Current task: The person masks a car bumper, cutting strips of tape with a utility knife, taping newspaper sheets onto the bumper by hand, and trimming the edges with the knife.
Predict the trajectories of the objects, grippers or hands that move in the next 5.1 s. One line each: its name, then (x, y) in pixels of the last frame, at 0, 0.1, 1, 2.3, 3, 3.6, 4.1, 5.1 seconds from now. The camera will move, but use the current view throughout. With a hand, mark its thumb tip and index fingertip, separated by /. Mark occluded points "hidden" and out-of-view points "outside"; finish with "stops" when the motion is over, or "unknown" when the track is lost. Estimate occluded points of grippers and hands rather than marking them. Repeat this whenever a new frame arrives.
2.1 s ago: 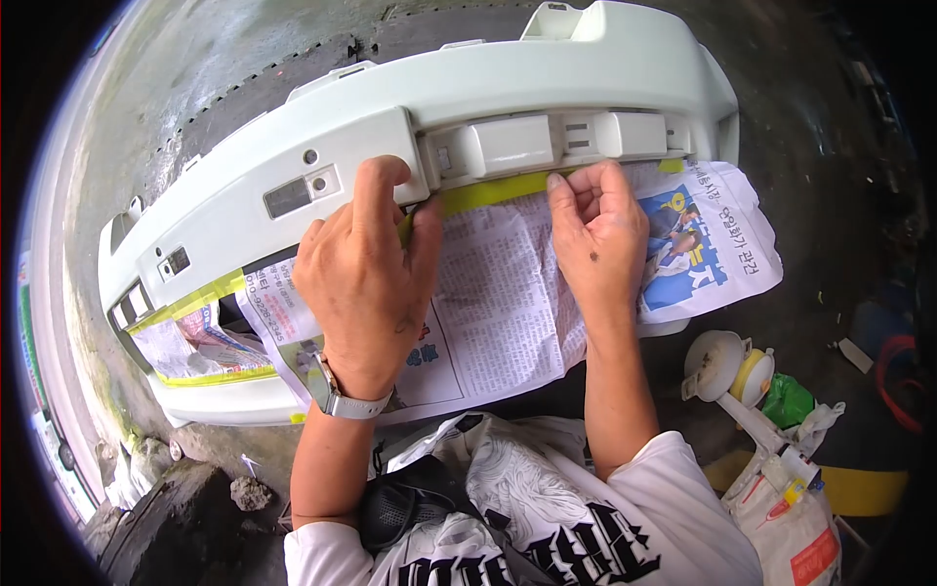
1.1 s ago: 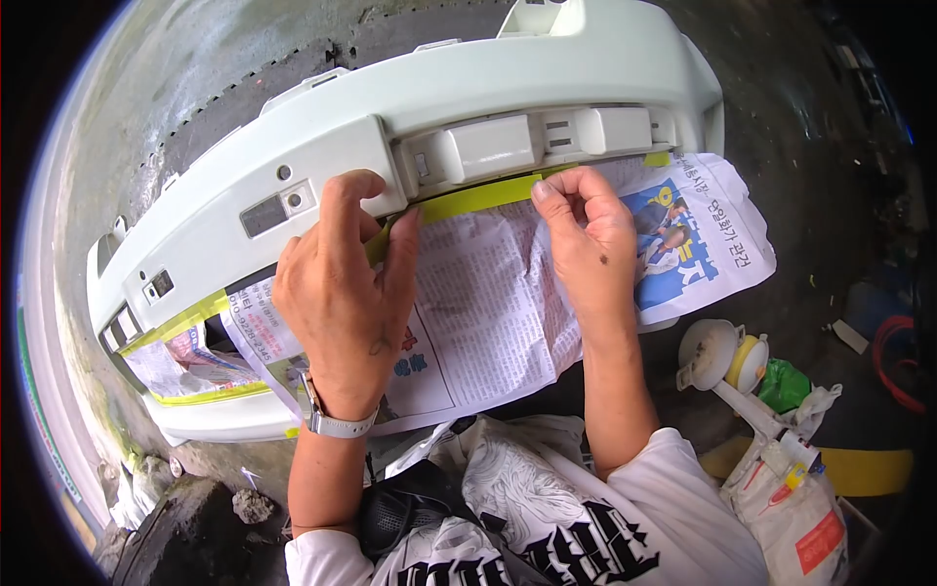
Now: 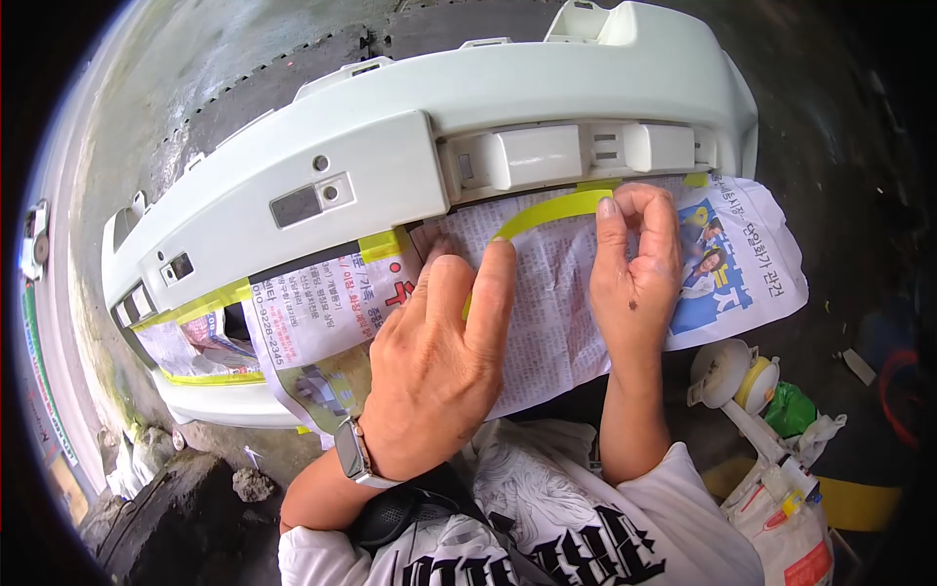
strip of yellow masking tape: (524, 218) (521, 218) (517, 209) (509, 205) (508, 203) (508, 203) (496, 209) (504, 207)
left hand: (477, 308)/(498, 241) (477, 311)/(496, 241) (465, 222)/(449, 211) (468, 214)/(438, 208) (464, 212)/(438, 210) (465, 212)/(437, 207) (459, 215)/(435, 206) (454, 222)/(433, 204)
right hand: (606, 203)/(616, 211) (599, 203)/(611, 212) (587, 196)/(595, 201) (584, 191)/(596, 200) (583, 192)/(593, 201) (586, 194)/(599, 199) (535, 246)/(519, 201) (551, 248)/(546, 201)

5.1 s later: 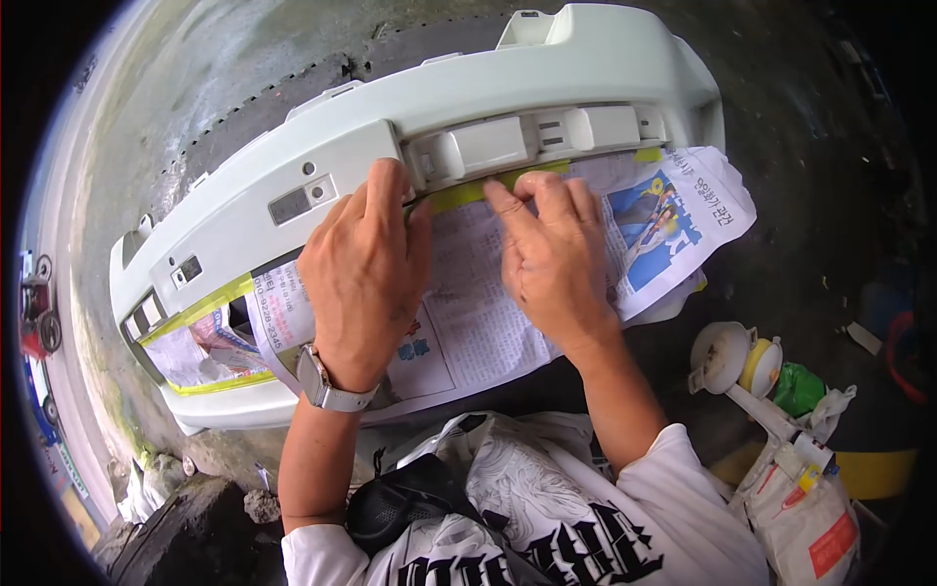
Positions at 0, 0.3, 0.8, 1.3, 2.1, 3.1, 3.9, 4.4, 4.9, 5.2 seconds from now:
strip of yellow masking tape: (461, 193) (460, 194) (459, 193) (454, 193) (433, 199) (425, 204) (496, 181) (469, 187) stops
left hand: (420, 209)/(398, 192) (414, 227)/(380, 188) (391, 239)/(354, 204) (383, 234)/(361, 198) (393, 232)/(370, 191) (382, 239)/(346, 199) (345, 254)/(313, 214) stops
right hand: (511, 228)/(499, 186) (472, 241)/(452, 201) (471, 239)/(451, 201) (467, 240)/(446, 205) (442, 245)/(422, 214) (435, 249)/(408, 222) (394, 245)/(406, 223) (396, 235)/(397, 225) (389, 239)/(395, 225) (395, 233)/(396, 228)

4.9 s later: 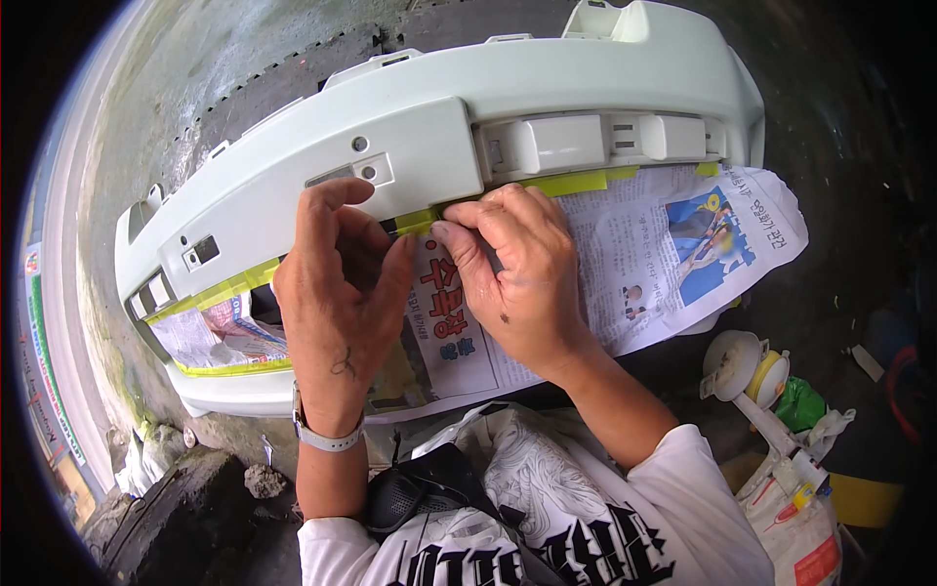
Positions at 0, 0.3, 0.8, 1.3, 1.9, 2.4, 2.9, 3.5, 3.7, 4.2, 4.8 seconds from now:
strip of yellow masking tape: (539, 185) (537, 185) (536, 184) (518, 186) (517, 187) (516, 188) (519, 192) (527, 186) (535, 190) (535, 186) (517, 185)
left hand: (400, 244)/(366, 194) (399, 243)/(366, 195) (399, 244)/(367, 196) (400, 244)/(366, 194) (401, 242)/(367, 190) (401, 239)/(369, 191) (402, 240)/(372, 190) (416, 240)/(381, 193) (433, 220)/(379, 176) (441, 213)/(399, 159) (556, 377)/(598, 332)
right hand: (447, 232)/(456, 217) (455, 225)/(458, 221) (452, 225)/(457, 218) (465, 225)/(462, 207) (453, 230)/(451, 211) (462, 260)/(452, 212) (472, 276)/(457, 210) (492, 263)/(456, 207) (519, 262)/(489, 209) (594, 188)/(623, 175) (652, 254)/(681, 242)

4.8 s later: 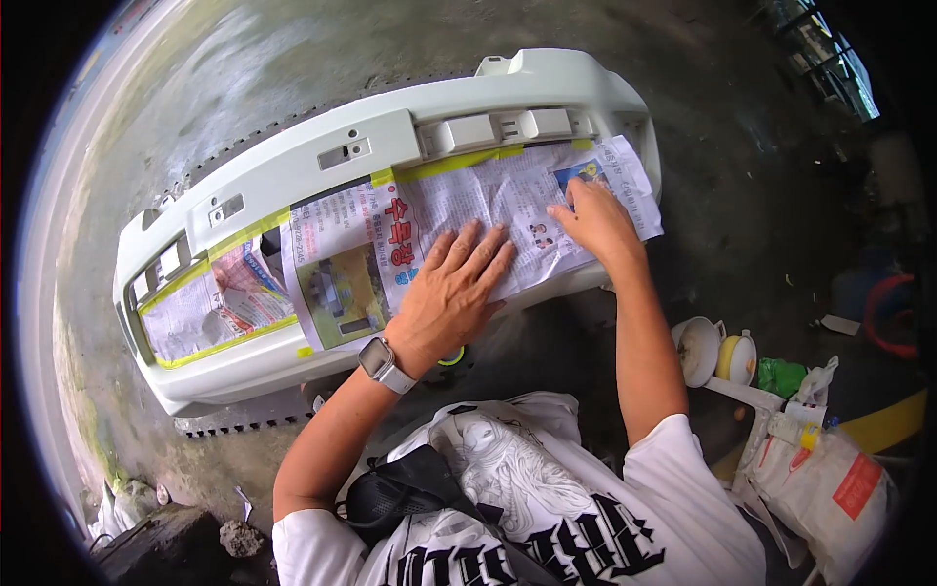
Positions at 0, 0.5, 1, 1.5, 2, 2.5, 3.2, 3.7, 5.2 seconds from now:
left hand: (495, 302)/(512, 242) (493, 299)/(510, 246) (493, 296)/(507, 251) (495, 300)/(508, 253) (495, 299)/(506, 253) (494, 280)/(499, 221) (528, 299)/(554, 243) (534, 305)/(551, 248) (438, 308)/(459, 270)
right hand: (550, 204)/(571, 194) (468, 162)/(504, 156) (511, 193)/(524, 173) (452, 160)/(491, 157) (481, 164)/(513, 162) (541, 250)/(563, 220) (517, 301)/(503, 296) (530, 327)/(527, 332) (551, 121)/(545, 105)

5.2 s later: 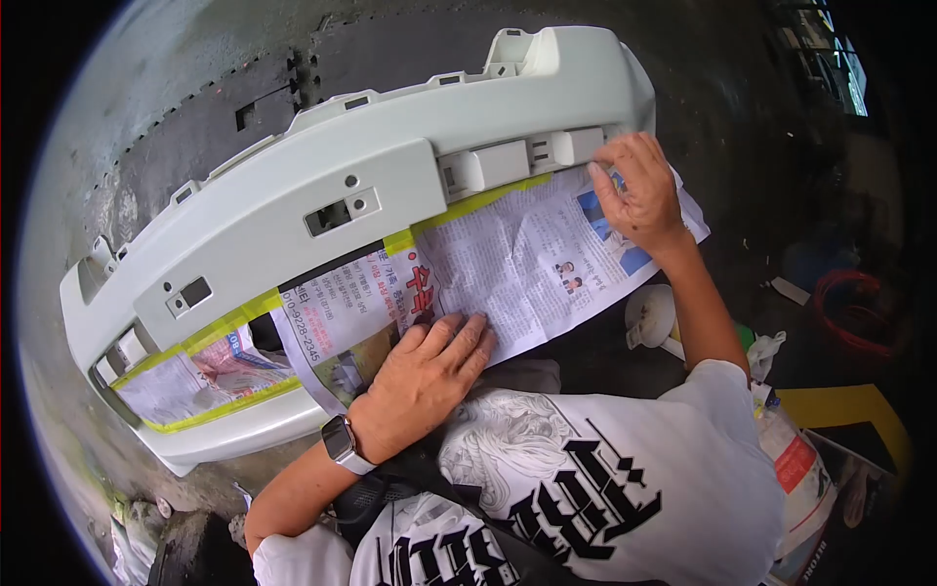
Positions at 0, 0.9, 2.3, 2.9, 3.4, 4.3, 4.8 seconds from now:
roll of yellow masking tape: (427, 328) (427, 328) (427, 328) (427, 328) (425, 324) (459, 383) (459, 383)
left hand: (467, 374)/(487, 335) (477, 392)/(493, 369) (466, 361)/(494, 341) (433, 391)/(434, 386) (435, 339)/(433, 331) (434, 382)/(442, 374) (436, 373)/(445, 369)
right hand: (600, 166)/(600, 149) (613, 249)/(624, 231) (610, 306)/(625, 298) (449, 297)/(450, 275) (460, 295)/(453, 279) (436, 298)/(425, 291) (461, 305)/(459, 302)

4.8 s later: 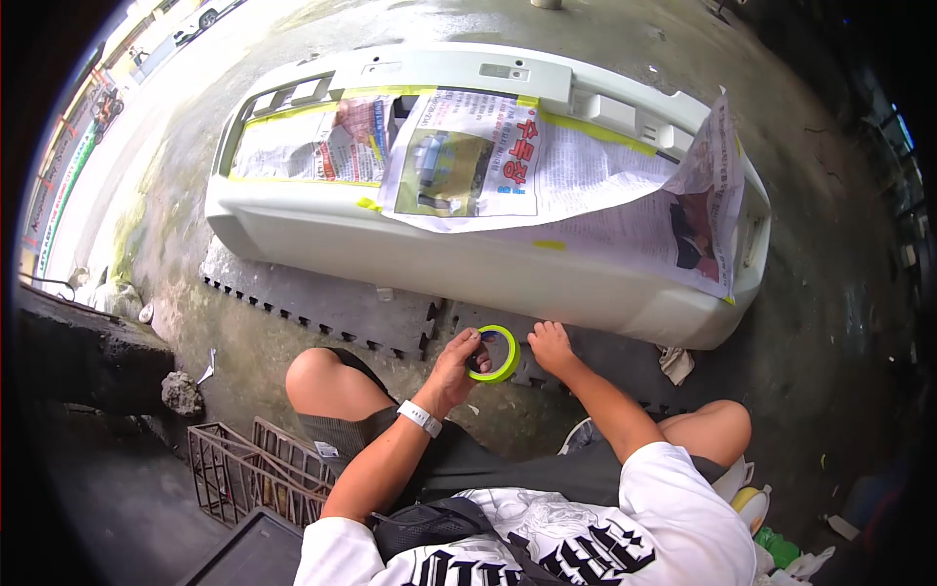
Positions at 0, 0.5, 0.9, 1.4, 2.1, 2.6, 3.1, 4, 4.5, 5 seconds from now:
roll of yellow masking tape: (492, 353) (470, 333) (500, 346) (514, 348) (527, 378) (504, 384) (502, 382) (485, 372) (482, 371) (487, 379)
black utility knife: hidden (569, 375) (541, 380) (537, 375) (568, 354) (554, 348) (544, 359) (569, 358) (551, 371) (537, 362)
left hand: (477, 330)/(487, 337) (447, 316)/(465, 321) (482, 333)/(497, 337) (501, 343)/(519, 346) (527, 379)/(537, 362) (507, 373)/(515, 335) (506, 370)/(511, 330) (484, 359)/(489, 320) (484, 361)/(491, 321) (489, 369)/(500, 329)
right hand: (534, 344)/(534, 342) (557, 383)/(562, 371) (511, 385)/(521, 341) (538, 377)/(535, 362) (564, 358)/(568, 347) (558, 368)/(554, 351) (553, 377)/(541, 359) (590, 346)/(589, 344) (560, 391)/(551, 365) (552, 375)/(540, 361)

